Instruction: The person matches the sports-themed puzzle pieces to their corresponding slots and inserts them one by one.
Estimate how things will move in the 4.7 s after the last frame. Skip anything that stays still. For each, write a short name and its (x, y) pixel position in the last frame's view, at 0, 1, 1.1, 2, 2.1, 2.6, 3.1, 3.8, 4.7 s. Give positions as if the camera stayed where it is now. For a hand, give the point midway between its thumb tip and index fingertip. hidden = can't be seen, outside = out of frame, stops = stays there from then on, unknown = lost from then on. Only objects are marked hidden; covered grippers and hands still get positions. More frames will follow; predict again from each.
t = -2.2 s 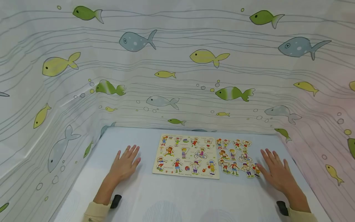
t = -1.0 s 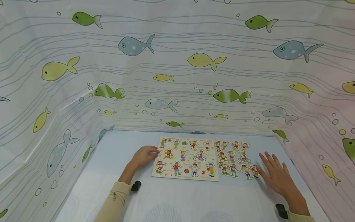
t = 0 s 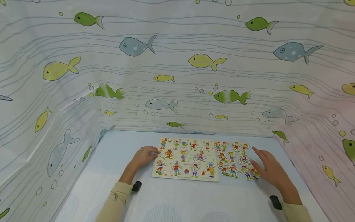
puzzle piece of child in orange top and blue trousers: (218, 146) (218, 146) (218, 146) (218, 146) (218, 146) (218, 146) (216, 143) (200, 141) (181, 141)
right hand: (250, 156) (225, 143) (224, 144) (216, 148) (215, 148) (215, 148) (213, 145) (196, 142) (178, 142)

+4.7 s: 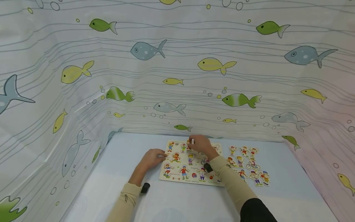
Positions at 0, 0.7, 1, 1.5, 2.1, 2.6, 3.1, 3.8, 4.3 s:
puzzle piece of child in orange top and blue trousers: (189, 144) (179, 144) (175, 144) (170, 145) stops
right hand: (185, 145) (175, 145) (171, 145) (167, 146) (167, 147) (167, 148) (167, 147) (173, 144) (181, 144)

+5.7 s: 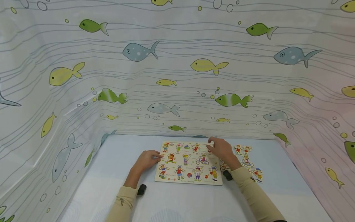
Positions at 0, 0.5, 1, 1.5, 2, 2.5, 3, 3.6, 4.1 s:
puzzle piece of child in green top: hidden hidden hidden (228, 149) (227, 149) (227, 148) (227, 148) (225, 148) (220, 148)
right hand: (204, 146) (213, 145) (220, 147) (223, 148) (224, 150) (224, 150) (224, 150) (221, 149) (216, 149)

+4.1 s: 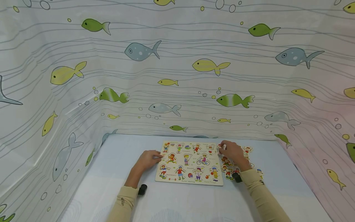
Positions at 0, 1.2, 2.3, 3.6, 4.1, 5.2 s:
puzzle piece of child in green top: (221, 148) (207, 148) (194, 145) (184, 145) (180, 147) (180, 148)
right hand: (217, 150) (203, 149) (189, 146) (179, 146) (176, 148) (176, 149)

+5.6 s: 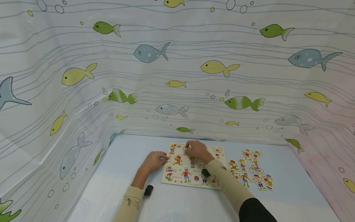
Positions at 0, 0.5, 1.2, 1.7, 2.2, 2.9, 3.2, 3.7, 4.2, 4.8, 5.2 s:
right hand: (183, 151) (186, 150) (192, 152) (199, 153) (206, 152) (218, 152) (222, 153) (229, 153) (234, 154) (240, 154) (242, 154)

